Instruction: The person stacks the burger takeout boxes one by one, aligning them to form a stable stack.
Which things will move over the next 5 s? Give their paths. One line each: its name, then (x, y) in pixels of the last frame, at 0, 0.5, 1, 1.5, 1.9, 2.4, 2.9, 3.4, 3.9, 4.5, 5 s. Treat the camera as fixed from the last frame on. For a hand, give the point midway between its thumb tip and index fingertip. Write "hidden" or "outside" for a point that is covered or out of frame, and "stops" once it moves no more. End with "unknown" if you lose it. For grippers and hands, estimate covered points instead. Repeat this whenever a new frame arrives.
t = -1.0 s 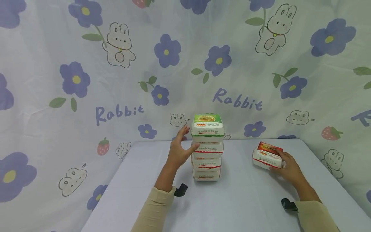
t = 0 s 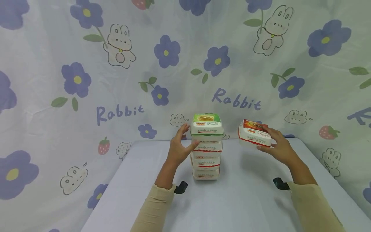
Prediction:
red and white burger box: (255, 134) (248, 124) (243, 112) (235, 106) (224, 104) (214, 106) (206, 108) (206, 109) (205, 110) stops
left hand: (187, 132) (187, 132) (186, 131) (186, 130) (186, 127) (187, 122) (187, 116) (184, 116) stops
right hand: (257, 137) (249, 126) (243, 115) (236, 108) (225, 107) (214, 107) (207, 108) (208, 108) (206, 110) (207, 111) (208, 112)

